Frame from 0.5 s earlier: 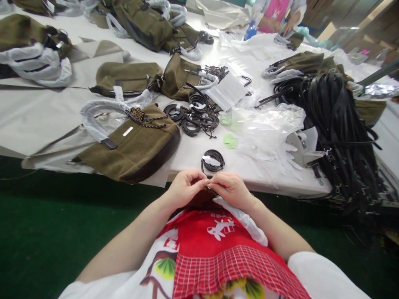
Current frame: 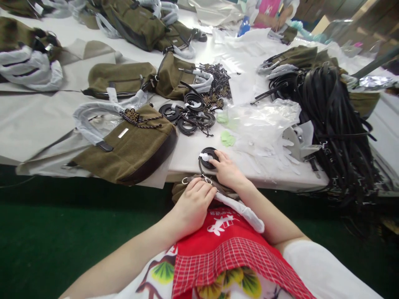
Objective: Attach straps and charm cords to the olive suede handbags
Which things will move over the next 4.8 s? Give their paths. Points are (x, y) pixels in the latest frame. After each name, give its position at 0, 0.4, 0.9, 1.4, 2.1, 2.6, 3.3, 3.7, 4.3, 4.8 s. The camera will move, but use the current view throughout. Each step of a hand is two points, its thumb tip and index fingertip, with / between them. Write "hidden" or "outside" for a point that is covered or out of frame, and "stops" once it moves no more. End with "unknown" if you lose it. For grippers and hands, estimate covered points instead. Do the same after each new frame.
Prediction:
olive suede handbag: (209, 191) (215, 195) (208, 202) (201, 203) (198, 201) (202, 191) (197, 184) (196, 191) (195, 184) (197, 179)
coiled black strap: (209, 159) (213, 164) (204, 199) (197, 206) hidden hidden hidden hidden hidden hidden
left hand: (207, 199)/(216, 194) (199, 205)/(206, 200) (195, 215)/(196, 221) (194, 221)/(194, 224) (195, 218)/(201, 214) (186, 179)/(187, 175) (185, 154)/(180, 161) (179, 156)/(174, 153) (192, 169)/(193, 156) (190, 169)/(194, 157)
right hand: (218, 169)/(209, 160) (217, 169)/(215, 170) (211, 209)/(214, 211) (206, 211)/(206, 211) (214, 189)/(216, 191) (210, 173)/(215, 177) (230, 171)/(230, 165) (223, 168)/(224, 165) (212, 114)/(213, 112) (206, 101)/(210, 100)

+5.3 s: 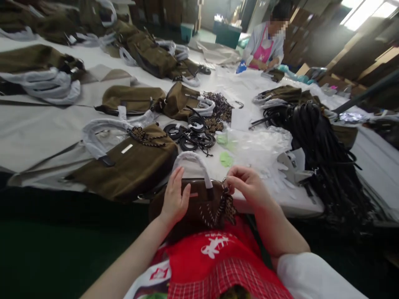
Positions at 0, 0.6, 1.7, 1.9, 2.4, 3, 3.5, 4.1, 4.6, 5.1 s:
olive suede handbag: (193, 205) (187, 210) (187, 210) (187, 210) (187, 210) (193, 209) (193, 211) (194, 213) (190, 211) (186, 221)
braided charm cord: (224, 208) (207, 214) (218, 207) (216, 213) (224, 215) (224, 207) (215, 187) (215, 193) (144, 130) (144, 130)
left hand: (189, 187)/(189, 173) (211, 203)/(209, 203) (212, 208)/(215, 200) (214, 203)/(215, 204) (215, 198)/(218, 203) (216, 181)/(208, 182) (220, 182)/(213, 190) (209, 185)/(206, 186) (163, 207)/(156, 206) (149, 228)/(149, 223)
right hand: (225, 177)/(227, 183) (217, 195)/(214, 201) (217, 196)/(214, 203) (220, 201)/(216, 210) (224, 201)/(223, 209) (221, 192)/(220, 200) (214, 191)/(213, 196) (220, 199)/(216, 192) (229, 201)/(229, 199) (236, 196)/(234, 188)

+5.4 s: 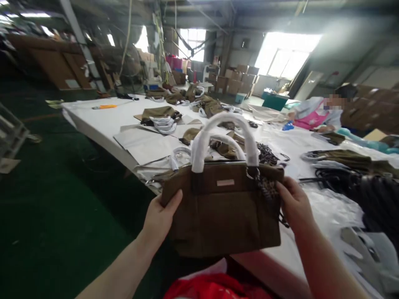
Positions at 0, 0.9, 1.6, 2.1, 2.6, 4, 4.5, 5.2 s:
olive suede handbag: (223, 209) (197, 175) (190, 177) (192, 180) (196, 178) stops
olive suede handbag: (229, 145) (229, 145) (230, 145) (261, 145) (245, 251) (213, 264) (216, 262) (214, 260)
left hand: (181, 190)/(182, 191) (198, 184)/(195, 171) (210, 191)/(206, 182) (211, 190)/(206, 181) (259, 264)/(254, 242) (213, 234)/(216, 231) (215, 233)/(218, 228) (214, 232)/(216, 226)
right hand: (272, 181)/(269, 179) (234, 161)/(232, 165) (249, 147)/(248, 148) (296, 112)/(286, 103) unknown

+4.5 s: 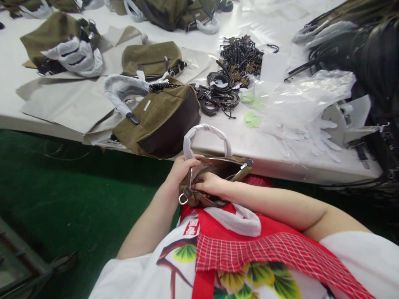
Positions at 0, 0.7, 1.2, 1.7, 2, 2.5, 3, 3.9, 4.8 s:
olive suede handbag: (213, 179) (210, 177) (210, 177) (208, 176) (209, 175) (214, 179) (215, 179) (207, 179) (217, 171)
left hand: (200, 163)/(202, 158) (198, 162)/(201, 157) (199, 163)/(202, 158) (198, 162)/(201, 157) (202, 162)/(204, 157) (205, 163)/(208, 158) (198, 172)/(201, 169) (191, 176)/(197, 175) (200, 163)/(206, 159)
right hand: (191, 188)/(192, 189) (201, 182)/(200, 185) (197, 179)/(197, 184) (268, 164)/(266, 172) unknown

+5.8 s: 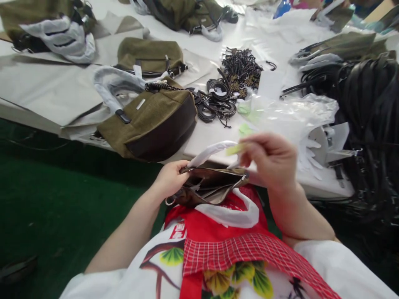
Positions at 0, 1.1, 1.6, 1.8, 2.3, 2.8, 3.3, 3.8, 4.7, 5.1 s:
olive suede handbag: (209, 185) (203, 188) (205, 190) (206, 187) (220, 184) (220, 188) (214, 179) (215, 179) (211, 180) (209, 179)
left hand: (192, 173)/(197, 168) (192, 180)/(192, 181) (192, 179)/(193, 180) (191, 179)/(191, 179) (202, 178)/(210, 174) (203, 177)/(200, 183) (206, 164)/(204, 165) (204, 164)/(204, 164) (206, 169)/(207, 168) (203, 167)/(205, 165)
right hand: (250, 142)/(240, 138) (199, 179)/(196, 183) (190, 190)/(189, 192) (187, 195)/(185, 198) (208, 182)/(208, 187) (211, 169)/(208, 158) (268, 176)/(262, 179) (289, 187)/(288, 190) (237, 163)/(235, 172) (233, 164)/(227, 152)

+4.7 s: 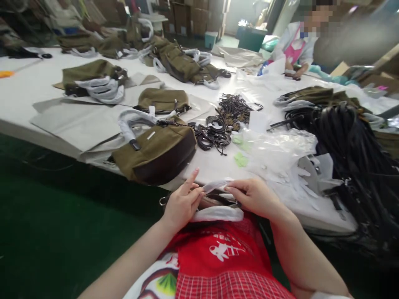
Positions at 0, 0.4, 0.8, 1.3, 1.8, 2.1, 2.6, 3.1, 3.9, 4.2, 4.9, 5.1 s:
olive suede handbag: (206, 204) (204, 203) (201, 211) (200, 210) (201, 213) (199, 210) (191, 204) (191, 207) (199, 207) (200, 208) (210, 209) (211, 210)
coiled black strap: (204, 142) (204, 142) (204, 142) (204, 142) (204, 142) (204, 142) (204, 142) (204, 142) (204, 142) (204, 142) (203, 163) (209, 171)
left hand: (202, 194)/(203, 193) (199, 192)/(201, 190) (200, 196)/(203, 190) (195, 191)/(197, 189) (198, 201)/(202, 197) (194, 198)/(198, 193) (185, 185)/(192, 193) (185, 187)/(192, 193) (185, 181)/(191, 184) (199, 165)/(204, 169) (211, 174)/(207, 169) (217, 176)/(211, 174)
right hand: (228, 189)/(228, 198) (223, 189)/(218, 178) (202, 187)/(200, 190) (208, 182)/(211, 165) (204, 192)/(200, 196) (198, 187)/(197, 192) (195, 210)/(196, 223) (194, 201)/(194, 213) (194, 195)/(189, 186) (199, 191)/(195, 199) (212, 197)/(207, 206) (212, 199)/(208, 208)

